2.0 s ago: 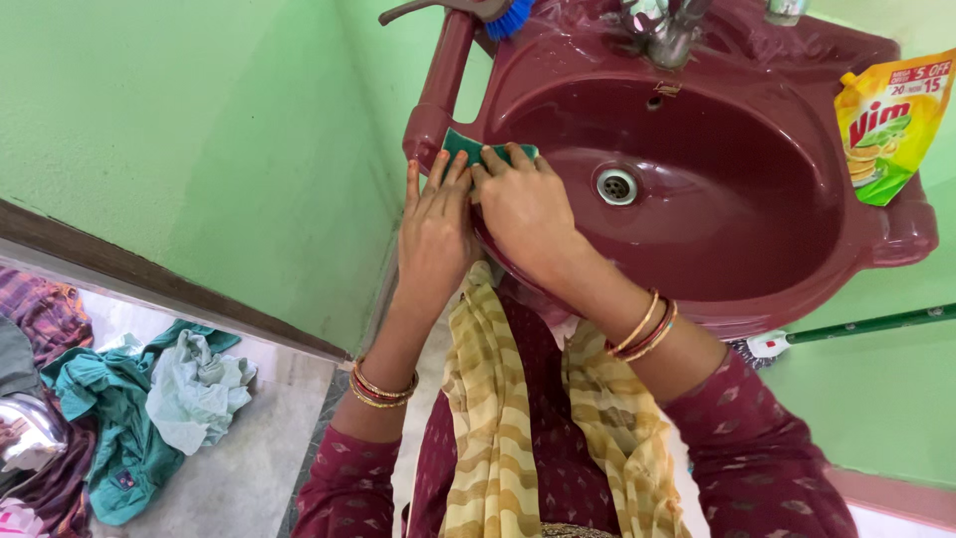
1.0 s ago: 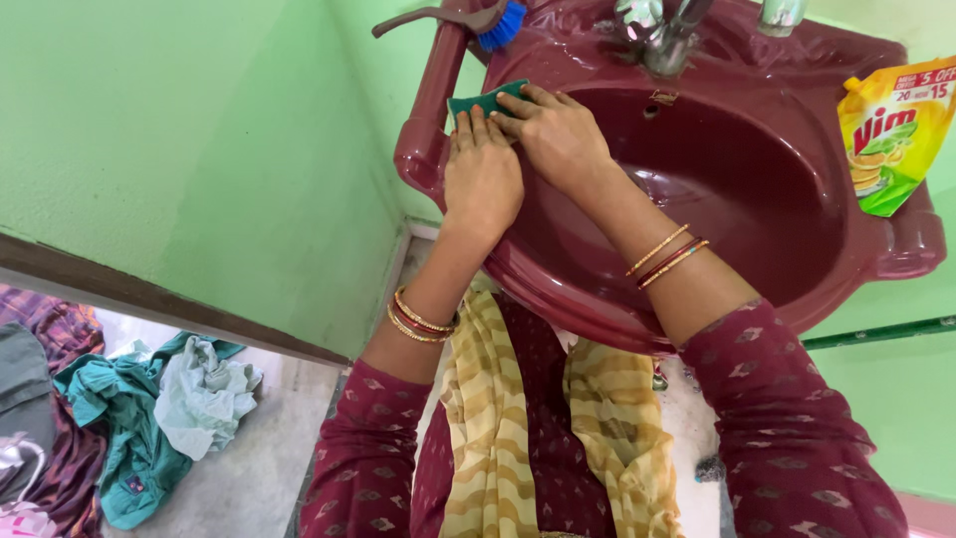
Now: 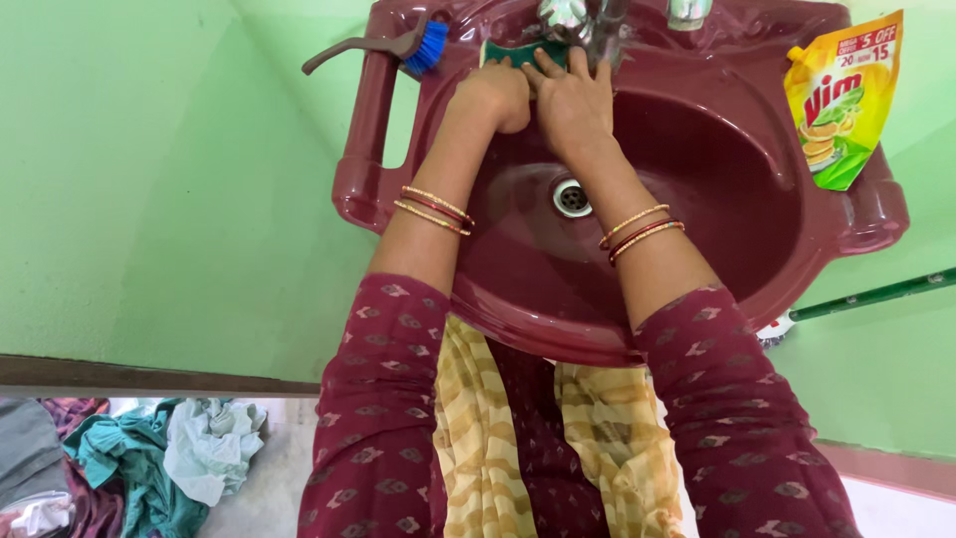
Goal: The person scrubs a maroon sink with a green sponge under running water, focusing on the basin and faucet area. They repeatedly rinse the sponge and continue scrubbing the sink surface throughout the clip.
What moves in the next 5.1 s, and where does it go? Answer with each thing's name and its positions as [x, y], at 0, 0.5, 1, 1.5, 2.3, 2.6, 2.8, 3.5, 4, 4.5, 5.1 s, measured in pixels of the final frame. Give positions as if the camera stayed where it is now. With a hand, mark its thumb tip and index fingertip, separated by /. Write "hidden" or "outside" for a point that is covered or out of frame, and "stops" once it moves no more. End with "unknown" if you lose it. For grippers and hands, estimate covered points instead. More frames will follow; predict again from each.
green and yellow sponge: [523, 61] [528, 50] [522, 44] [498, 57] [529, 50] [533, 42] [521, 43] [504, 52] [473, 81] [500, 59] [457, 106]
left hand: [515, 108]/[525, 82] [527, 78]/[516, 70] [528, 87]/[523, 40] [508, 75]/[492, 73] [529, 96]/[524, 47] [542, 85]/[539, 37] [533, 88]/[526, 43] [523, 83]/[507, 48] [499, 94]/[480, 66] [528, 88]/[505, 53] [492, 93]/[462, 88]
right hand: [545, 96]/[526, 63] [557, 97]/[548, 64] [556, 96]/[547, 46] [532, 114]/[520, 67] [549, 103]/[544, 61] [569, 120]/[560, 51] [551, 120]/[544, 51] [542, 97]/[534, 54] [513, 128]/[508, 54] [540, 94]/[538, 48] [510, 139]/[495, 73]

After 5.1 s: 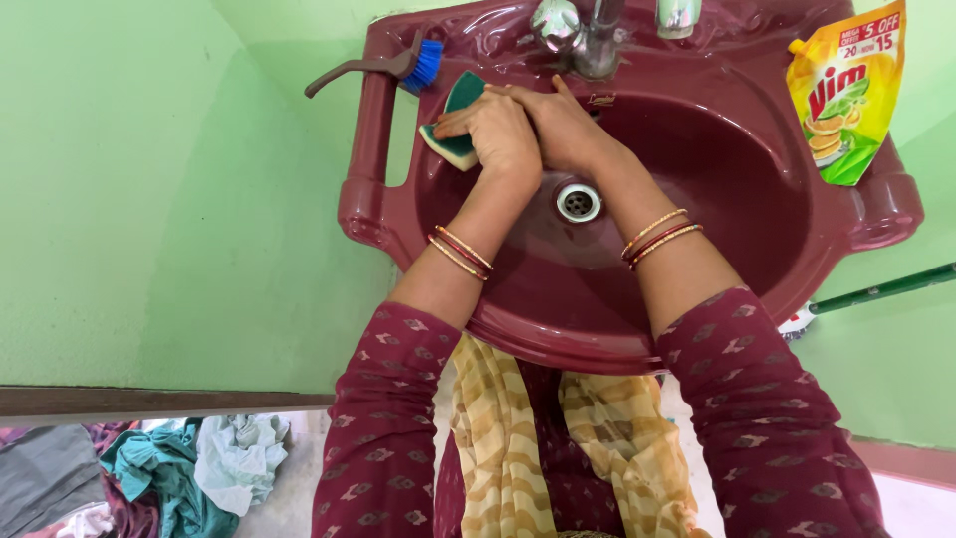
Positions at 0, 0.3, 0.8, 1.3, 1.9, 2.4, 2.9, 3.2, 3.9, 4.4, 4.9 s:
green and yellow sponge: [457, 123] [466, 102] [451, 140] [481, 89] [519, 63] [513, 57] [515, 64] [520, 66] [515, 58] [517, 59] [476, 86]
left hand: [491, 106]/[462, 103] [494, 103]/[468, 87] [487, 122]/[451, 117] [507, 96]/[480, 77] [521, 89]/[512, 49] [522, 98]/[519, 48] [518, 108]/[516, 73] [518, 97]/[521, 75] [530, 86]/[523, 38] [527, 89]/[519, 43] [499, 98]/[474, 72]
right hand: [512, 152]/[493, 87] [517, 124]/[502, 70] [502, 165]/[477, 109] [532, 102]/[519, 78] [541, 110]/[543, 65] [551, 106]/[544, 60] [548, 96]/[542, 84] [547, 99]/[541, 82] [553, 124]/[543, 75] [551, 122]/[539, 64] [528, 135]/[507, 79]

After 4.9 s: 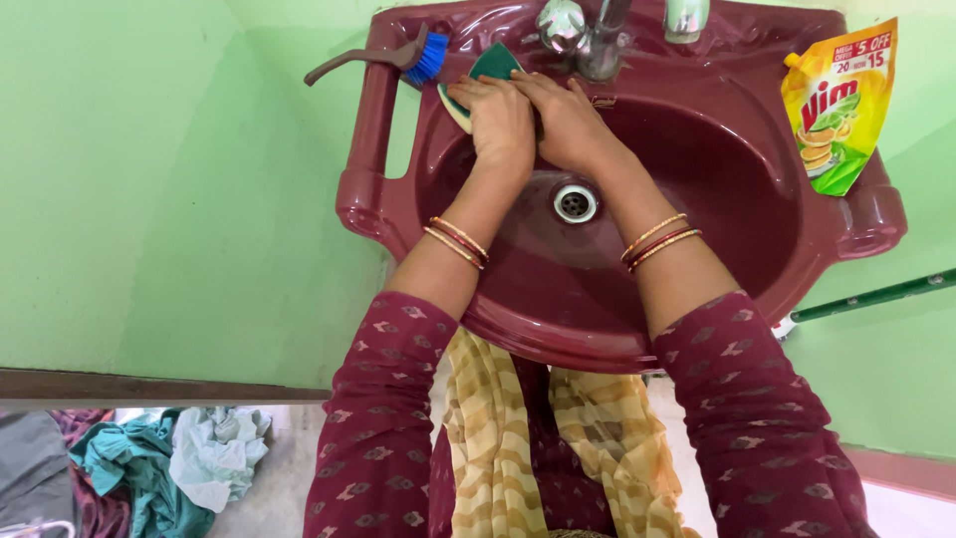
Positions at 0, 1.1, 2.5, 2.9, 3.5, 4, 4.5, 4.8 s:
green and yellow sponge: [481, 85] [465, 110] [524, 66] [526, 67] [524, 64] [519, 63] [492, 74] [483, 83]
left hand: [503, 98]/[479, 71] [495, 106]/[462, 88] [527, 96]/[529, 54] [522, 99]/[513, 60] [539, 100]/[526, 44] [531, 93]/[524, 50] [517, 100]/[501, 55] [512, 99]/[491, 62]
right hand: [531, 135]/[512, 79] [523, 128]/[504, 83] [562, 120]/[545, 72] [553, 118]/[551, 73] [558, 111]/[562, 66] [558, 127]/[545, 67] [546, 125]/[529, 71] [546, 134]/[517, 76]

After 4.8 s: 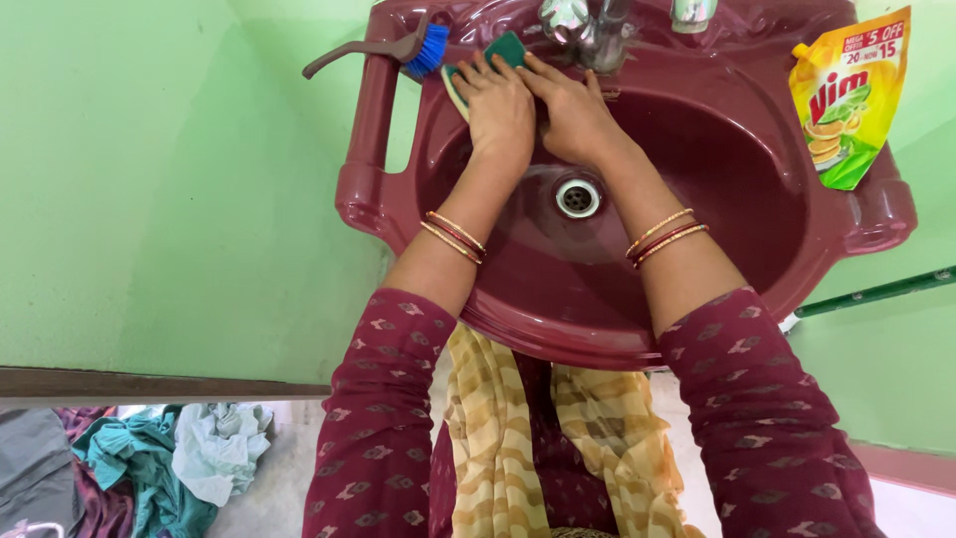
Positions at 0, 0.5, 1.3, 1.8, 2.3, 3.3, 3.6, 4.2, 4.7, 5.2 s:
green and yellow sponge: [484, 73] [467, 97] [458, 121] [520, 59] [523, 52] [510, 50] [501, 56] [529, 50] [527, 52] [513, 55]
left hand: [513, 90]/[492, 52] [497, 92]/[467, 70] [491, 112]/[455, 93] [535, 91]/[532, 51] [524, 81]/[519, 58] [529, 87]/[517, 43] [519, 94]/[507, 51] [535, 92]/[535, 41] [542, 82]/[534, 30] [530, 86]/[513, 47]
right hand: [547, 125]/[518, 66] [521, 130]/[506, 78] [505, 128]/[489, 99] [555, 91]/[553, 71] [553, 98]/[559, 58] [548, 109]/[536, 55] [546, 111]/[530, 59] [560, 113]/[554, 60] [567, 104]/[567, 56] [555, 120]/[544, 56]

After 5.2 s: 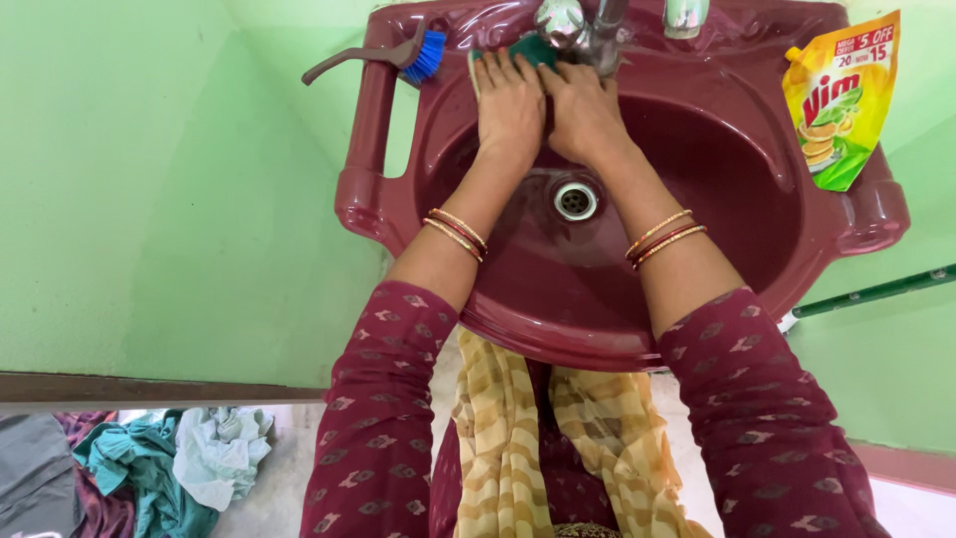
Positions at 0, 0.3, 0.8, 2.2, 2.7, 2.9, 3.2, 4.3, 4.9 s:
green and yellow sponge: [514, 63] [492, 72] [477, 86] [512, 74] [521, 71] [522, 63] [521, 62] [526, 54] [505, 68]
left hand: [531, 93]/[514, 55] [520, 93]/[499, 58] [505, 93]/[480, 67] [531, 99]/[519, 62] [529, 88]/[509, 54] [521, 91]/[519, 54] [525, 88]/[523, 45] [533, 84]/[523, 46] [525, 101]/[511, 59]
right hand: [556, 126]/[545, 64] [544, 121]/[529, 66] [535, 132]/[509, 73] [556, 99]/[550, 80] [559, 117]/[547, 67] [561, 113]/[557, 59] [564, 113]/[558, 60] [562, 118]/[543, 56] [550, 115]/[532, 68]

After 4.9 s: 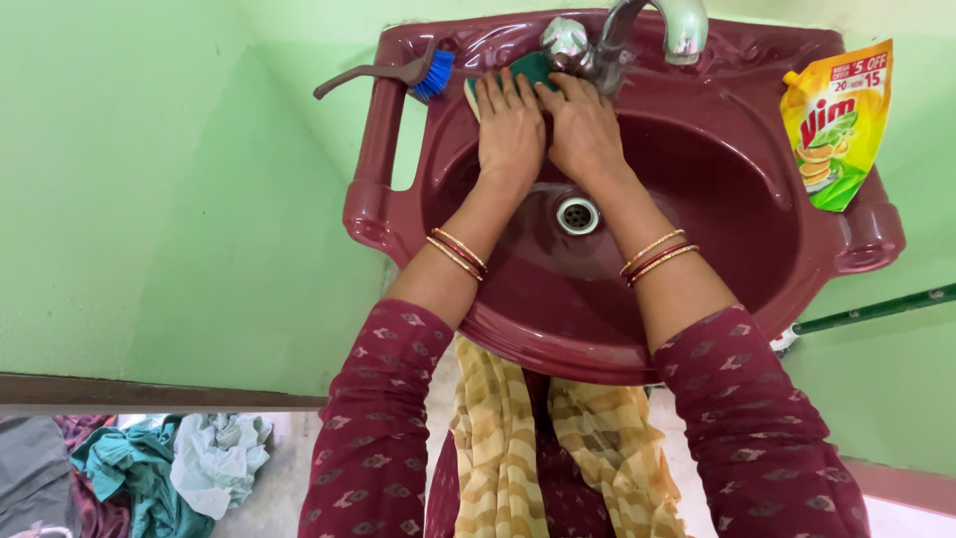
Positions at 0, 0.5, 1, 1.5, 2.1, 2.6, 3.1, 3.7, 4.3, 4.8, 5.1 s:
green and yellow sponge: [511, 82] [469, 125] [500, 91] [524, 77] [534, 72] [532, 66] [531, 76] [495, 87] [464, 134] [481, 110] [467, 137]
left hand: [530, 114]/[517, 73] [505, 120]/[475, 101] [527, 106]/[506, 80] [524, 106]/[513, 72] [539, 101]/[529, 57] [536, 111]/[530, 62] [536, 103]/[524, 60] [519, 112]/[495, 71] [498, 127]/[464, 107] [507, 114]/[484, 84] [494, 132]/[463, 112]
right hand: [556, 129]/[539, 83] [518, 155]/[500, 111] [549, 107]/[538, 89] [551, 116]/[552, 82] [569, 116]/[568, 83] [562, 123]/[560, 76] [571, 135]/[558, 82] [550, 129]/[536, 79] [514, 161]/[495, 122] [524, 134]/[513, 94] [509, 150]/[490, 119]

